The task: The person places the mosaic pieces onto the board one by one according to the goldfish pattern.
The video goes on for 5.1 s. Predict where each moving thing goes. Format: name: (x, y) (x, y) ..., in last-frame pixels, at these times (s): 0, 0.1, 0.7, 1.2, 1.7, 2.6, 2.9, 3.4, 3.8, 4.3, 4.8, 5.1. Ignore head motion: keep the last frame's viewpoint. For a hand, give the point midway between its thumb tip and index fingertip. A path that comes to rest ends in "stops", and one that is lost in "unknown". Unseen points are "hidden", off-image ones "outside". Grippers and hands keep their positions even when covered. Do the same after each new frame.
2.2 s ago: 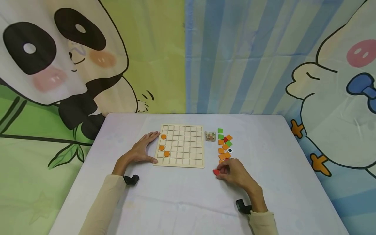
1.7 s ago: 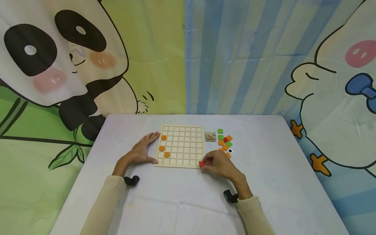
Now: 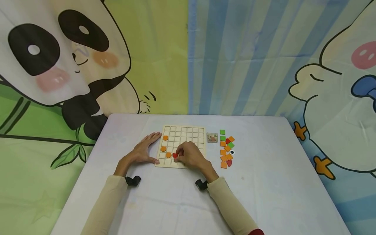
right hand: (173, 158) (173, 159) (174, 158) (173, 158) (172, 158) (173, 156) (173, 156) (177, 155) (187, 154) (200, 153) (223, 152) (232, 153)

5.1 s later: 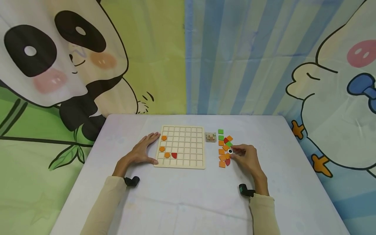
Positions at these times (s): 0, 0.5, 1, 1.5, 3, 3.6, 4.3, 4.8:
white eye mosaic piece with black dot: (230, 151) (231, 152) (231, 151) (228, 149) (196, 151) (187, 150) (180, 150) (177, 149)
right hand: (230, 152) (230, 152) (230, 152) (226, 150) (194, 153) (185, 152) (178, 152) (175, 150)

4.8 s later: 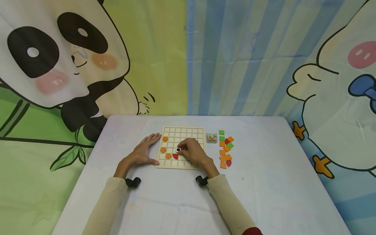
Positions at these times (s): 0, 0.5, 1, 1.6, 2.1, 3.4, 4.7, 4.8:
right hand: (176, 151) (174, 150) (174, 150) (174, 150) (184, 145) (230, 157) stops

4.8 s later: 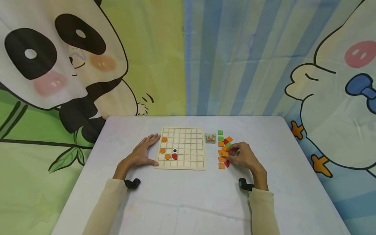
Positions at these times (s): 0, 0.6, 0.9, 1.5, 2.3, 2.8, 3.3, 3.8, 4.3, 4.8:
orange square mosaic piece: (225, 154) (215, 151) (209, 149) (194, 148) (183, 145) (178, 146) stops
right hand: (226, 156) (215, 153) (209, 151) (194, 150) (181, 147) (177, 147) stops

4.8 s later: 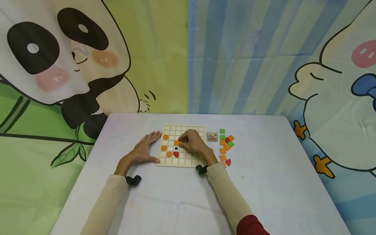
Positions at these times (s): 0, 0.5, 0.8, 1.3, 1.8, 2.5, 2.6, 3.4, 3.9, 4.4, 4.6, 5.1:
right hand: (177, 143) (179, 143) (184, 141) (199, 139) (213, 143) (227, 156) (228, 158) (227, 163) (231, 162) (231, 165) (230, 164) (224, 158)

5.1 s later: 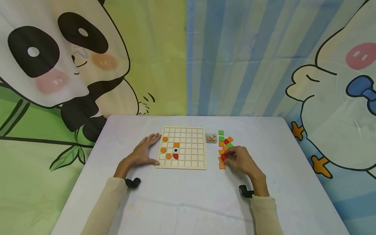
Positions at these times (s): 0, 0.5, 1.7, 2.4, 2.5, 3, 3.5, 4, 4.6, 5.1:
red quarter-circle mosaic piece: (224, 157) (212, 151) (184, 140) (180, 139) (180, 139) (179, 139) stops
right hand: (223, 159) (210, 152) (180, 141) (177, 141) stops

